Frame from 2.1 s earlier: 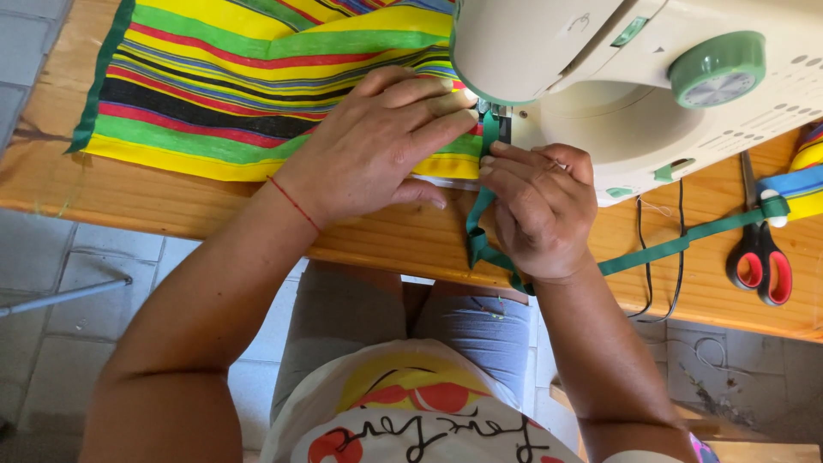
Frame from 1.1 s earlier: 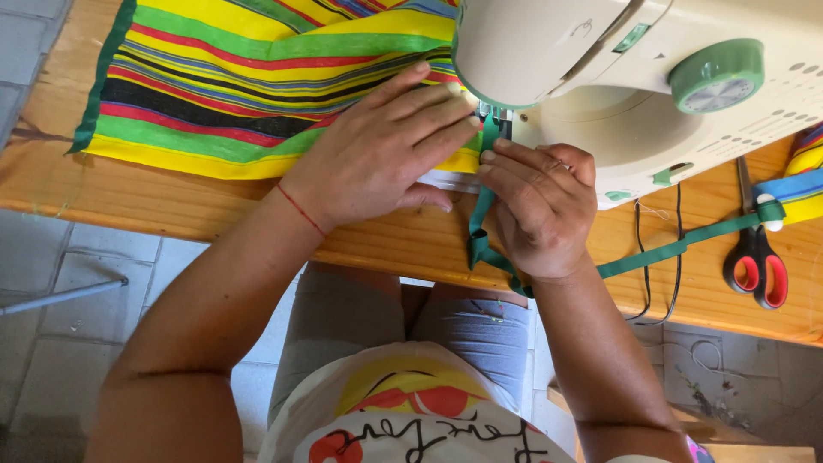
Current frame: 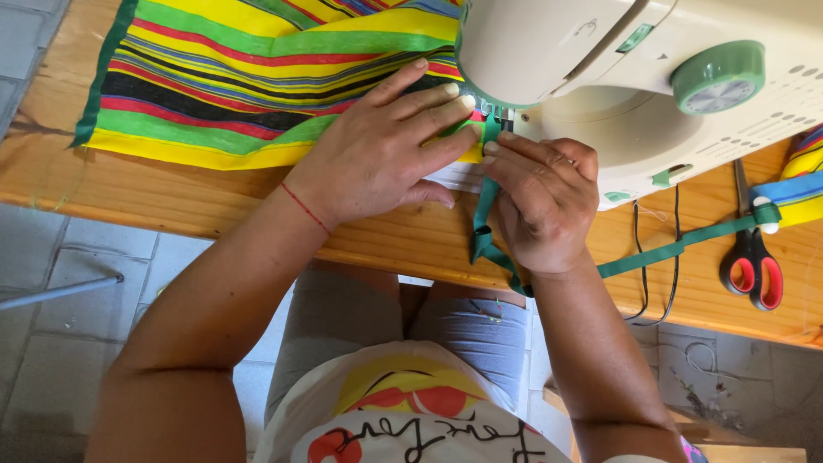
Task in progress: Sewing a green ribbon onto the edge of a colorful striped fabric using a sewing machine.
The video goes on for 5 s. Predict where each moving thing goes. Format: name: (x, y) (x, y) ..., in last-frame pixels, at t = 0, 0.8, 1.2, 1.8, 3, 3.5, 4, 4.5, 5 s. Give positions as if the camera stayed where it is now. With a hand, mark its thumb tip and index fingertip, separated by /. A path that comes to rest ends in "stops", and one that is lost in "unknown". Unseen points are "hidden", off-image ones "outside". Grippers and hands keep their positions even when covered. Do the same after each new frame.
green ribbon: (482, 238) (495, 238) (512, 235) (490, 234) (502, 231) (497, 232) (494, 231) stops
left hand: (450, 205)/(469, 138) (453, 202)/(475, 135) (463, 200)/(471, 144) (470, 207)/(469, 143) (451, 201)/(468, 142) stops
right hand: (508, 169)/(484, 169) (509, 174)/(489, 160) (528, 163)/(507, 152) (502, 180)/(486, 166) (521, 165)/(502, 156) (511, 179)/(495, 167) (508, 178)/(493, 168) stops

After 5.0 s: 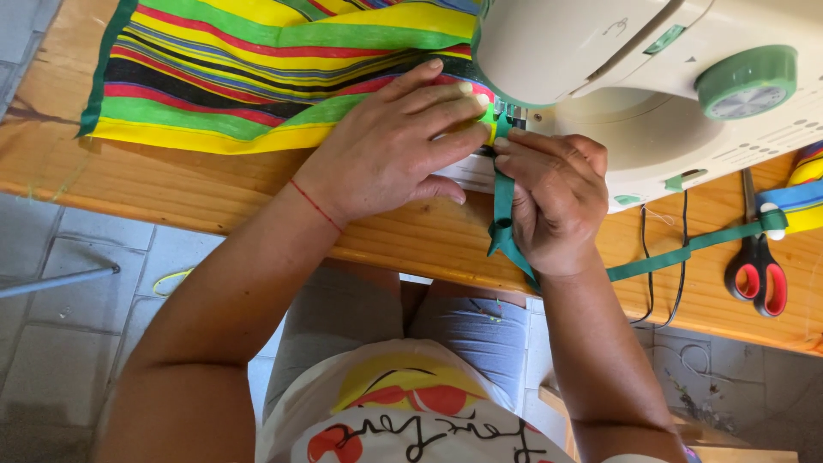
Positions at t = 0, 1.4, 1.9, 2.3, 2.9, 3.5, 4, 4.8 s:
left hand: (462, 203)/(479, 136) (452, 202)/(480, 126) (466, 214)/(483, 126) (462, 213)/(484, 126) (460, 207)/(485, 122) (456, 207)/(486, 116) (453, 207)/(488, 113) (451, 209)/(487, 108)
right hand: (515, 175)/(501, 165) (515, 167)/(499, 160) (499, 171)/(495, 171) (502, 179)/(500, 180) (501, 174)/(500, 176) (499, 169)/(500, 175) (504, 165)/(502, 174) (507, 166)/(505, 173)

